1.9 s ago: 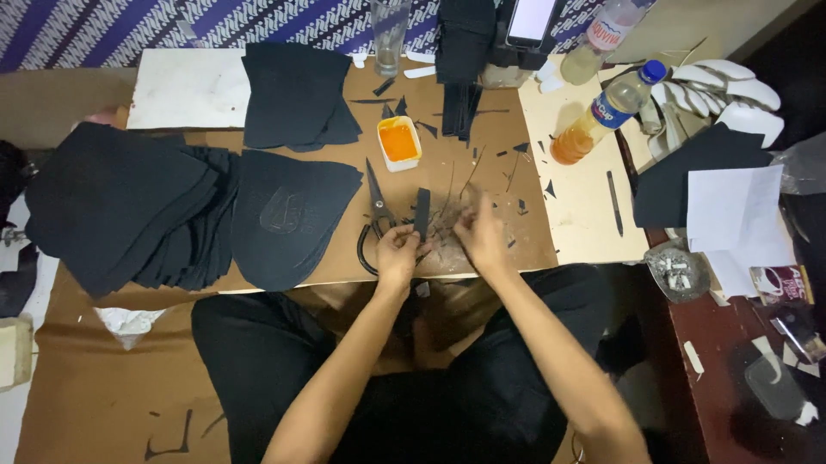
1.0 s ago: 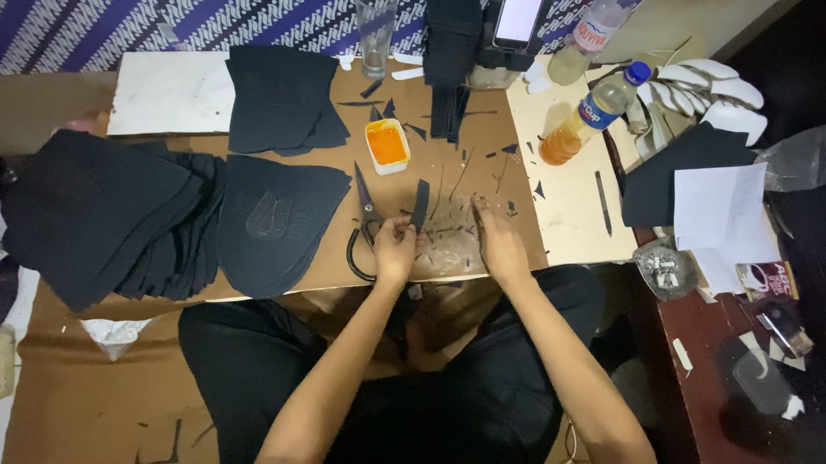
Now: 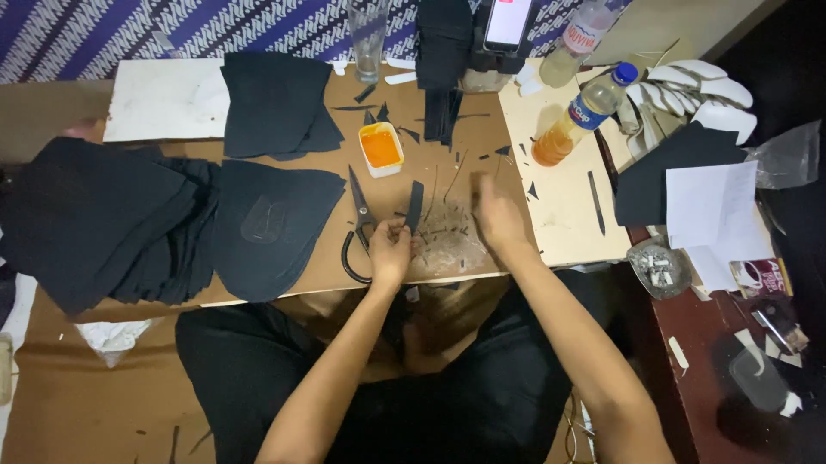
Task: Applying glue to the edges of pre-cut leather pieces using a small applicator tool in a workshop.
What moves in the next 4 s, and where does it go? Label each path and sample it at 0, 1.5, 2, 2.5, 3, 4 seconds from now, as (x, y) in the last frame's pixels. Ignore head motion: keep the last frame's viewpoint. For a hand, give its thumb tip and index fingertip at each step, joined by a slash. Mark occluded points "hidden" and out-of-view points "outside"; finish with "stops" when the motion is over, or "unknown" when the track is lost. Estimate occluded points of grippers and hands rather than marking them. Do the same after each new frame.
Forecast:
single narrow black leather strip: (414, 206) (415, 205) (416, 206) (415, 206) (415, 205) (389, 195)
left hand: (403, 228)/(404, 225) (405, 227)/(409, 224) (404, 228)/(409, 226) (404, 229)/(408, 226) (401, 227)/(403, 224) (376, 224)/(381, 218)
right hand: (475, 210)/(482, 185) (446, 266)/(449, 243) (450, 274)/(441, 248) (467, 214)/(490, 185) (474, 253)/(487, 225) (455, 221)/(456, 213)

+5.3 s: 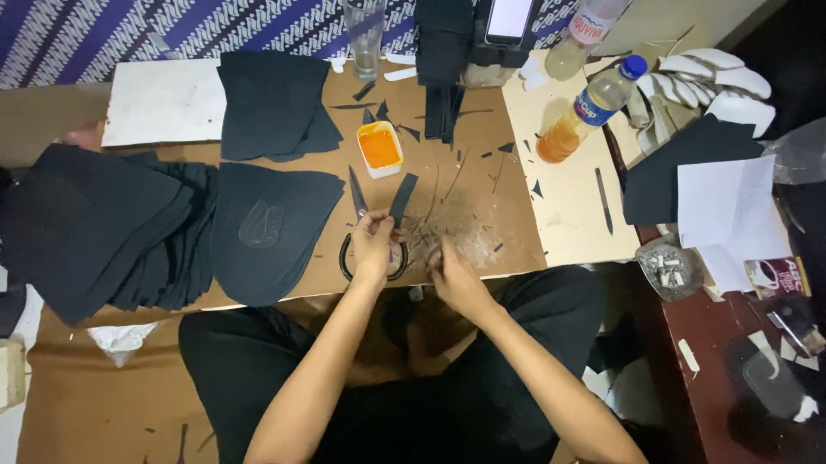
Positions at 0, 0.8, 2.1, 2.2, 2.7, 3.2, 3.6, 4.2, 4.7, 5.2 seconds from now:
single narrow black leather strip: (403, 198) (445, 218) (464, 205) (455, 224) (452, 223) (443, 229) stops
left hand: (390, 219)/(394, 215) (435, 236)/(423, 238) (447, 229)/(447, 225) (439, 238)/(436, 233) (446, 247)/(439, 241) (422, 252)/(424, 258) (433, 327)/(409, 342) (422, 263)/(424, 244) (437, 283)/(433, 235) (424, 293)/(432, 239)
right hand: (429, 279)/(431, 243) (479, 228)/(492, 204) (450, 340)/(438, 312) (458, 329)/(450, 311) (458, 303)/(455, 281) (432, 279)/(450, 232) (382, 196)/(392, 161) (357, 164)/(375, 154) (379, 174)/(388, 167) (417, 185)/(414, 178)

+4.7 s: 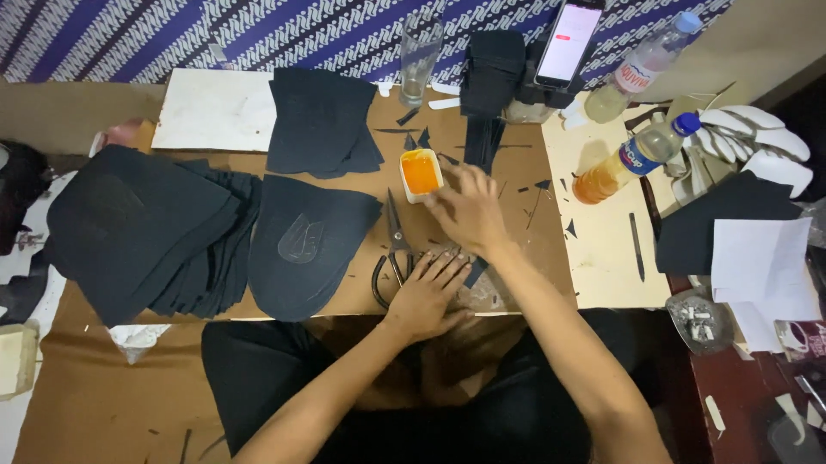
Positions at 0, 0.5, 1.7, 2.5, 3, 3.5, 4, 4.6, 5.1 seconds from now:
left hand: (469, 314)/(471, 266) (453, 322)/(467, 269) (454, 313)/(474, 271) (456, 321)/(473, 269) (462, 299)/(468, 264) (451, 292)/(461, 265) stops
right hand: (427, 201)/(434, 194) (470, 218)/(464, 210) (511, 258)/(507, 240) (502, 263)/(493, 239) (500, 267)/(489, 246) (488, 296)/(475, 273) (474, 308)/(467, 277) (487, 292)/(484, 267) (475, 312)/(466, 286)

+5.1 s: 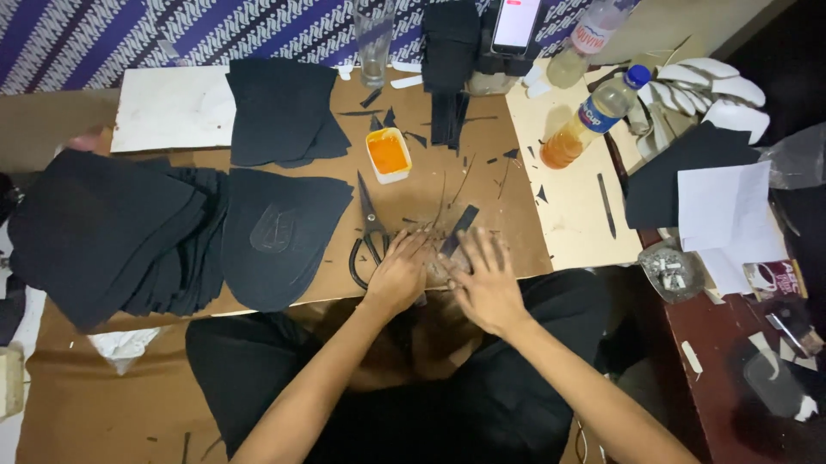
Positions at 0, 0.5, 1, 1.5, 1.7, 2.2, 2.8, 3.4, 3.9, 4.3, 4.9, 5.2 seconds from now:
single narrow black leather strip: (460, 229) (460, 229) (460, 229) (460, 229) (460, 229) (460, 229) (458, 230) (459, 228) (460, 232) (506, 195) (557, 205) (549, 201)
right hand: (451, 281)/(441, 257) (457, 279)/(457, 266) (471, 234)/(465, 215) (453, 285)/(444, 263) (461, 274)/(455, 257) (493, 210)/(492, 194) (478, 200)/(477, 181) (482, 197)/(480, 167) (478, 213)/(472, 184) (541, 198)/(554, 168) (570, 226)/(589, 227) (570, 234)/(582, 227)

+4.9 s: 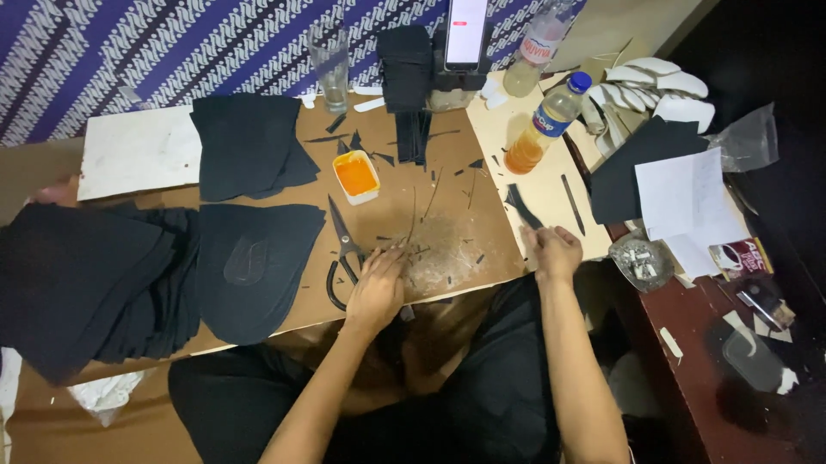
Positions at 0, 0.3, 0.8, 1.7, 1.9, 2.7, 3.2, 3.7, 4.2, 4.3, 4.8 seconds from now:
left hand: (396, 275)/(406, 259) (397, 276)/(406, 260) (398, 275)/(404, 263) (377, 267)/(389, 252) (342, 284)/(347, 271) (330, 298)/(333, 312) (328, 296)/(330, 314) (356, 257)/(357, 261) (411, 202)/(415, 205) (413, 215)/(415, 216) (385, 249)/(399, 248)
right hand: (539, 229)/(557, 228) (539, 237)/(550, 229) (539, 241)/(542, 217) (412, 219)/(416, 190) (350, 215)/(362, 179) (404, 158)/(390, 132) (414, 170)/(392, 144) (418, 144)/(424, 129) (419, 166)/(425, 153) (413, 147)/(418, 134) (413, 133)/(424, 124)

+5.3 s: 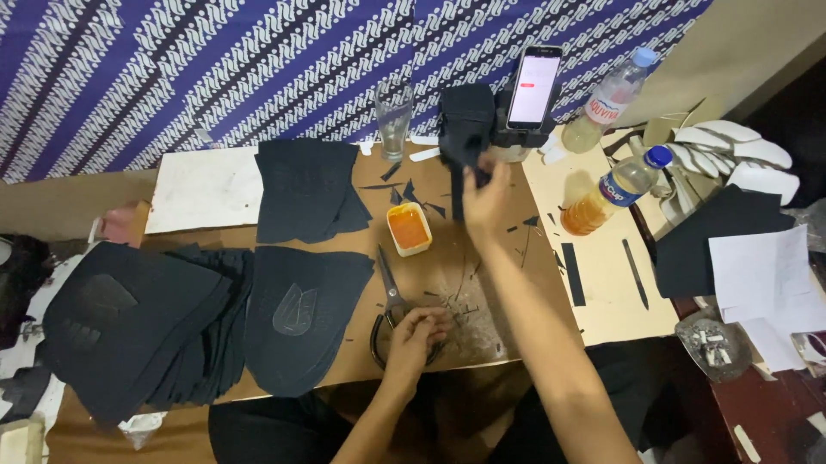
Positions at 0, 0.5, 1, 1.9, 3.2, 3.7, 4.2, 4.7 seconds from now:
bundle of black leather strips: (463, 161) (461, 184) (459, 181) (462, 175) (456, 295) (480, 301) (491, 287) (469, 245)
left hand: (430, 315)/(446, 314) (420, 321)/(435, 322) (417, 326)/(433, 325) (425, 320)/(438, 318) (466, 264)/(479, 276) (495, 259)/(472, 244) (501, 269)/(478, 258) (482, 243)/(476, 239)
right hand: (471, 170)/(482, 162) (465, 187)/(483, 182) (454, 198)/(489, 174) (466, 189)/(496, 157) (477, 314)/(510, 282) (497, 303)/(489, 289) (503, 297)/(513, 286) (473, 253)/(508, 236)

